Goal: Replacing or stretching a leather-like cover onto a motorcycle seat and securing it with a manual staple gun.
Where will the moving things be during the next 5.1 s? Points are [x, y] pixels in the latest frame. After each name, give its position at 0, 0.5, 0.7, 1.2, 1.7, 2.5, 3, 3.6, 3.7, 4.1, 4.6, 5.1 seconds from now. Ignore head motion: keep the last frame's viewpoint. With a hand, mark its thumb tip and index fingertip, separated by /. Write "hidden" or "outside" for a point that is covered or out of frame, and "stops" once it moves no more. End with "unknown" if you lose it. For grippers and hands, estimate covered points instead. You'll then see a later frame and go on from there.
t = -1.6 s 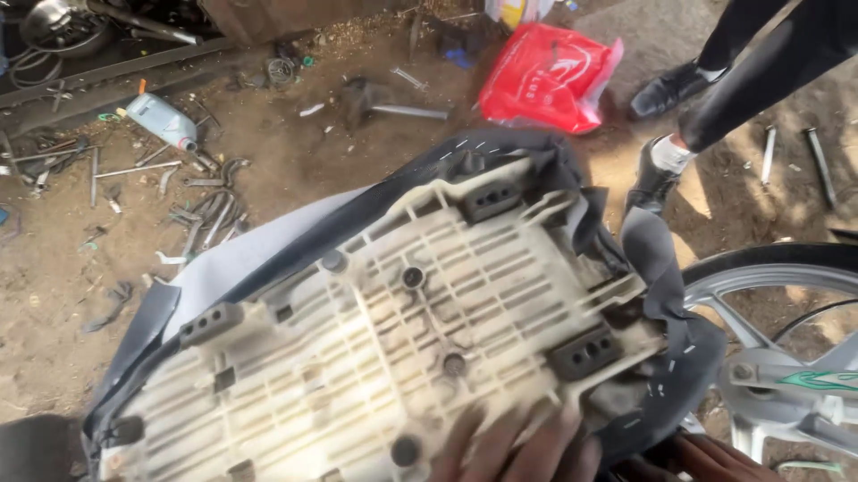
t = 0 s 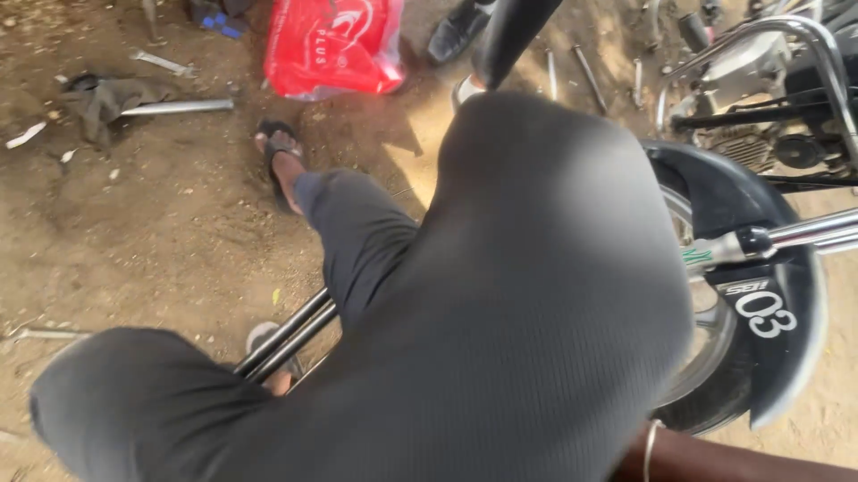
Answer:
motorcycle seat with black cover: hidden hidden hidden outside outside outside outside outside outside [294, 428] [271, 383] [276, 368]
silver manual staple gun: hidden [542, 461] outside outside outside outside outside outside outside outside outside outside
right hand: [545, 438]/[540, 413] [556, 463]/[551, 430] outside/[537, 415] outside/[598, 400] [627, 474]/[560, 445] [636, 459]/[572, 401] [641, 457]/[568, 408] outside/[609, 420] outside/[580, 431] [582, 436]/[555, 394] [545, 250]/[544, 203] [604, 105]/[651, 33]

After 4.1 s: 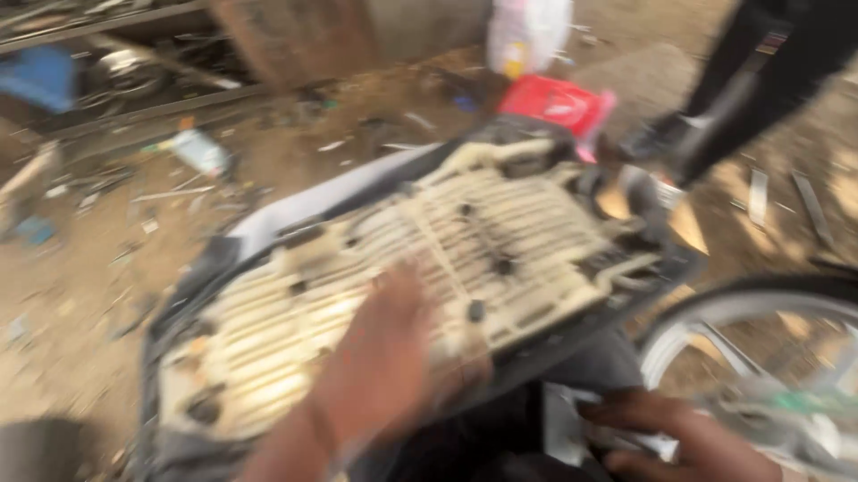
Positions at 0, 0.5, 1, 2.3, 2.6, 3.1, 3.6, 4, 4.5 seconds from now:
motorcycle seat with black cover: [409, 288] [397, 284] [425, 219] [421, 257] [439, 233] [412, 278] [429, 310] [435, 313] [445, 308]
silver manual staple gun: [597, 431] [573, 425] [573, 425] [573, 425] [573, 425] [573, 425] hidden hidden hidden
left hand: [447, 347]/[427, 292] [285, 453]/[272, 447] [222, 180]/[185, 177] [254, 187]/[240, 164] [270, 168]/[268, 163] [268, 271]/[247, 270] [453, 453]/[436, 437] [461, 441]/[453, 397] outside/[442, 471]
right hand: [627, 458]/[611, 407] [647, 293]/[657, 250] [699, 139]/[751, 95] [289, 181]/[299, 146] [317, 144]/[324, 126] [324, 238]/[347, 219] [501, 446]/[477, 408] [510, 437]/[497, 408] [535, 429]/[516, 392]

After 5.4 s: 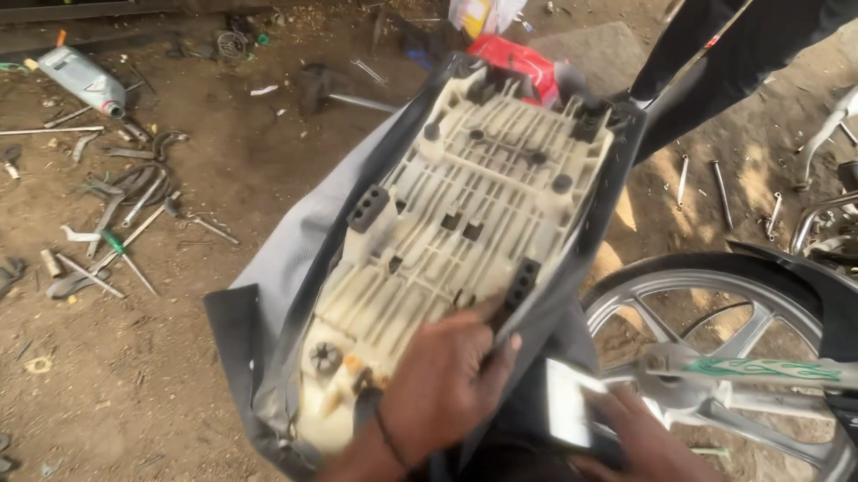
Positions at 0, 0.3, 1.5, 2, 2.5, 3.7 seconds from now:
motorcycle seat with black cover: [449, 248] [433, 227] [454, 237] [455, 243] [463, 238] [470, 223]
silver manual staple gun: [587, 412] [596, 449] [559, 422] [510, 422] [505, 389] [549, 361]
left hand: [518, 348]/[471, 373] [494, 340]/[464, 367] [494, 410]/[469, 423] [475, 443]/[470, 441] [462, 388]/[457, 393] [499, 395]/[482, 393]
right hand: [596, 457]/[596, 397] outside/[625, 430] [577, 473]/[554, 420] [518, 451]/[521, 430] [504, 432]/[519, 414] [540, 390]/[557, 370]

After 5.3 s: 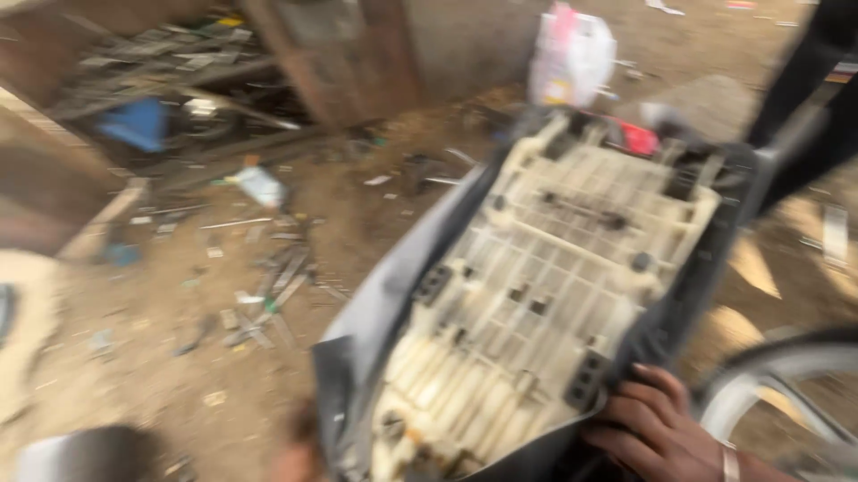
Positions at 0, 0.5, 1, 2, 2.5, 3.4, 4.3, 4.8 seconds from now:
motorcycle seat with black cover: [530, 301] [467, 273] [470, 190] [506, 313] [511, 286] [509, 268] [530, 259] [497, 270]
right hand: [607, 457]/[593, 435] [657, 199]/[629, 210] [715, 159]/[669, 165] [796, 261]/[756, 262] [455, 250]/[483, 201] [471, 183]/[461, 160] [450, 170]/[479, 154] [445, 163]/[479, 160]

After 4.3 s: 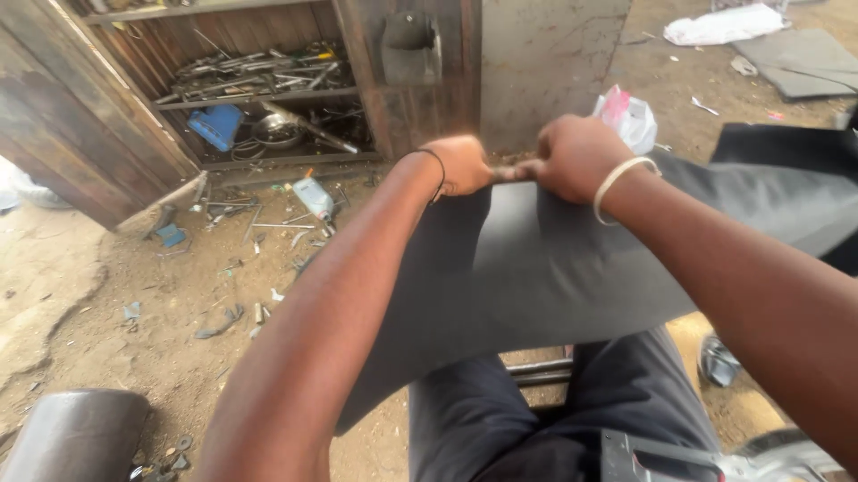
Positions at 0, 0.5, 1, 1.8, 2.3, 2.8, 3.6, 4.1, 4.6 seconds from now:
motorcycle seat with black cover: [576, 261] [547, 256] [545, 262] [551, 240] [565, 251] [566, 259] [558, 267] [542, 247] [515, 268]
left hand: [514, 174]/[469, 179] [566, 295]/[524, 222] [539, 211]/[478, 117] [490, 157]/[483, 153] [491, 157]/[485, 155] [514, 173]/[474, 181] [488, 217]/[455, 208] [531, 354]/[493, 296] [574, 265]/[481, 184]
right hand: [521, 168]/[548, 161] [518, 160]/[548, 163] [532, 131]/[559, 130] [523, 169]/[520, 162] [532, 166]/[540, 157] [525, 179]/[555, 155] [466, 349]/[438, 186] [432, 172]/[469, 105] [467, 86]/[464, 151]

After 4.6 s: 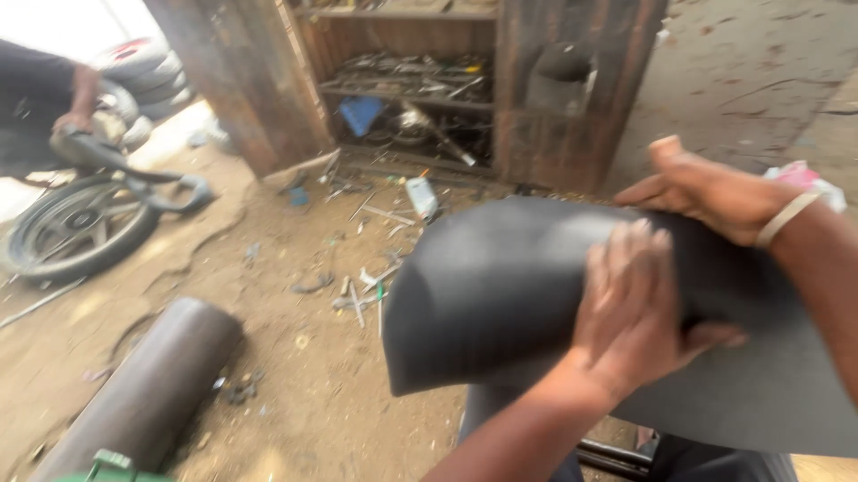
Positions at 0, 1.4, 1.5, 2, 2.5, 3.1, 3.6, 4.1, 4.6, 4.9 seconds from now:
motorcycle seat with black cover: [657, 321] [697, 330] [699, 317] [703, 317] [719, 328] [726, 342] [732, 342] [690, 332] [714, 370] [737, 429]
left hand: [731, 337]/[648, 232] [676, 226]/[669, 214] [677, 220]/[672, 214] [700, 211]/[691, 208] [699, 338]/[678, 251] [765, 283]/[702, 228] [711, 257]/[702, 225] [713, 229]/[711, 227] [728, 352]/[722, 326] outside
right hand: [661, 140]/[626, 197] [647, 295]/[713, 196] [648, 291]/[704, 204] [652, 278]/[717, 220] [670, 223]/[707, 201] [709, 218]/[700, 200] [673, 355]/[727, 208] [662, 312]/[711, 227] [677, 397]/[733, 309] outside

